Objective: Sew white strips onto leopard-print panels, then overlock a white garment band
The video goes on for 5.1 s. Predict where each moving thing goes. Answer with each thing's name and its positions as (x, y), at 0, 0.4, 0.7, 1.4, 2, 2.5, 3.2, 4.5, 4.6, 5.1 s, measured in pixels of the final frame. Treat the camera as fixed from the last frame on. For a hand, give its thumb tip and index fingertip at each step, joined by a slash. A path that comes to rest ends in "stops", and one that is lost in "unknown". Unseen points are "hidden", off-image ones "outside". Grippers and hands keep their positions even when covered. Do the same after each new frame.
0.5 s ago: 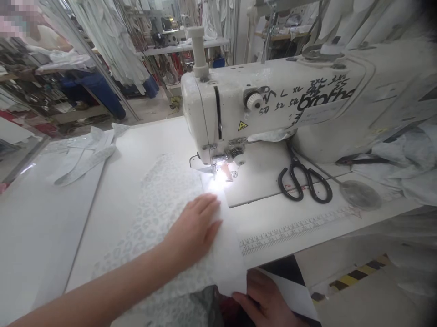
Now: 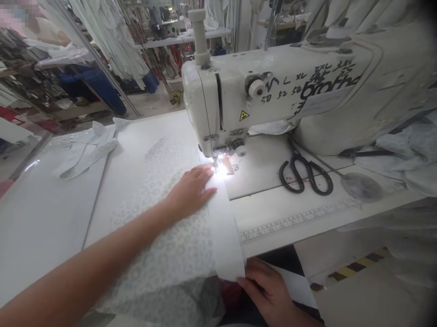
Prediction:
leopard-print fabric panel: (171, 238) (170, 236) (171, 237) (159, 228) (155, 212) (157, 212) (168, 212) (169, 217) (169, 218) (157, 220)
white fabric strip: (225, 232) (225, 230) (226, 232) (227, 235) (219, 221) (221, 220) (230, 229) (230, 232) (231, 233) (228, 231)
left hand: (215, 188)/(217, 174) (198, 201)/(196, 182) (198, 197)/(195, 179) (223, 239)/(228, 219) (216, 214)/(222, 196) (211, 179)/(213, 166) (241, 318)/(253, 310) outside outside (221, 241)/(223, 220)
right hand: (242, 280)/(237, 287) (245, 283)/(241, 289) (245, 283)/(242, 290) (256, 293)/(237, 289) (240, 247)/(234, 259) (232, 205)/(221, 208) (255, 305)/(259, 315) outside outside (270, 326)/outside

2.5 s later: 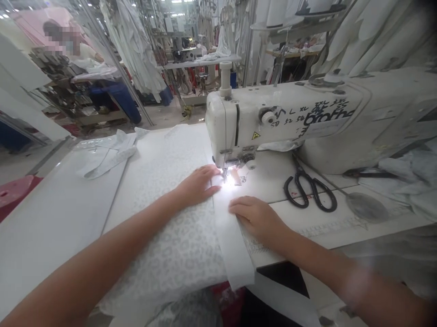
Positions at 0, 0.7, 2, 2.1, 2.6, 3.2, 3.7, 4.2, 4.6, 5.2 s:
leopard-print fabric panel: (171, 213) (182, 214) (183, 219) (183, 219) (173, 221) (175, 190) (177, 168) (175, 158) (174, 167) (176, 240)
white fabric strip: (229, 227) (238, 237) (237, 240) (238, 240) (236, 237) (224, 187) (216, 166) (210, 152) (207, 153) (158, 189)
left hand: (221, 188)/(223, 175) (246, 326)/(258, 320) outside outside (228, 247)/(231, 227) (226, 233)/(234, 222) (218, 196)/(226, 193) (216, 182)/(225, 181) (172, 167)/(165, 167) (220, 210)/(225, 198)
right hand: (240, 213)/(230, 216) (260, 317)/outside outside outside outside (245, 234)/(240, 240) (235, 197)/(232, 203) (233, 193)/(227, 186) (242, 185)/(239, 182) (235, 221)/(229, 199)

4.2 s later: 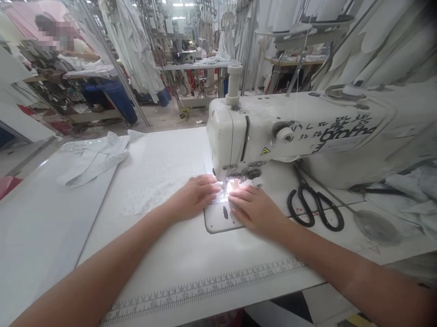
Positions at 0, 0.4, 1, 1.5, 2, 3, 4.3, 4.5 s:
leopard-print fabric panel: (171, 168) (169, 176) (168, 269) (174, 267) (178, 256) (174, 254) outside outside
white fabric strip: (210, 162) (206, 161) (149, 205) (158, 206) (156, 196) (144, 198) (134, 326) (133, 319)
black scissors: (309, 195) (309, 195) (309, 195) (309, 195) (309, 195) (323, 215) outside outside
left hand: (216, 196)/(225, 194) (167, 176)/(159, 176) (221, 231)/(227, 215) (225, 225)/(230, 208) (221, 210)/(226, 194) (214, 181)/(213, 186) outside outside
right hand: (234, 209)/(228, 200) (245, 201)/(241, 196) (237, 244)/(231, 216) (236, 230)/(231, 210) (235, 217)/(231, 197) (323, 229)/(331, 231) outside outside

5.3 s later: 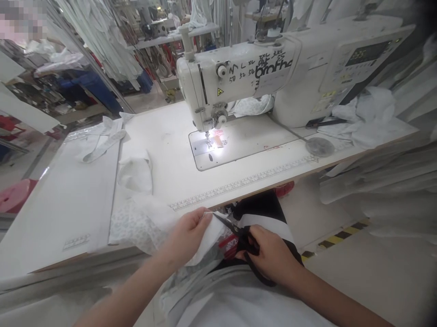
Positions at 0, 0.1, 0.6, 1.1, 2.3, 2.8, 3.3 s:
leopard-print fabric panel: (150, 223) (152, 221) (172, 207) (168, 214) hidden (160, 255) (211, 278)
white fabric strip: (154, 200) (156, 199) (139, 183) (132, 181) hidden (94, 275) hidden
black scissors: (244, 238) (244, 237) (257, 148) (267, 128) stops
left hand: (213, 211)/(216, 223) (212, 212)/(215, 224) (191, 164)/(191, 158) (185, 175)/(194, 168) unknown
right hand: (242, 249)/(252, 248) (242, 248)/(253, 249) (254, 162)/(259, 151) (221, 228)/(201, 215) unknown

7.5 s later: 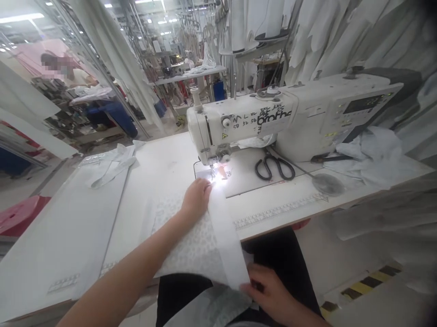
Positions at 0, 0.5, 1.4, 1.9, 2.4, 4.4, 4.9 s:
leopard-print fabric panel: (188, 238) (187, 238) (183, 236) (186, 233) (182, 236) (183, 216) (176, 228)
white fabric strip: (227, 236) (223, 234) (223, 232) (223, 227) (223, 227) (222, 222) (218, 220)
left hand: (210, 185)/(211, 188) (208, 183)/(209, 186) (214, 195)/(217, 186) (213, 189)/(215, 179) (215, 205)/(216, 190) unknown
right hand: (240, 282)/(245, 292) (238, 279)/(240, 291) (234, 271)/(235, 281) (231, 261)/(226, 266) (232, 273)/(224, 272) (234, 266)/(239, 271) (236, 269)/(242, 282)

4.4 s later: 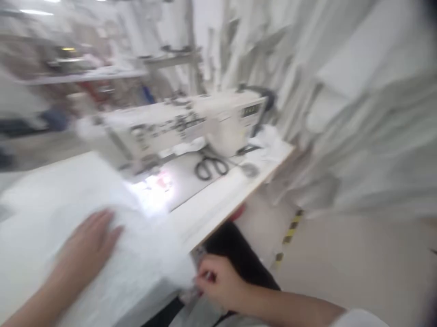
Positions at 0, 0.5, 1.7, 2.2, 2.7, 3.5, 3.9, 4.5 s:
leopard-print fabric panel: (116, 263) (102, 286) (100, 262) (92, 276) (96, 262) (93, 261) stops
white fabric strip: (171, 245) (164, 245) (162, 245) (161, 251) (158, 237) (162, 234) (165, 240) (165, 240)
right hand: (191, 286)/(196, 289) (192, 290)/(199, 299) (194, 296)/(178, 302) (183, 284)/(177, 298) (167, 231)/(164, 241) (188, 282)/(187, 278) (197, 301)/(199, 305) (201, 299)/(201, 308)

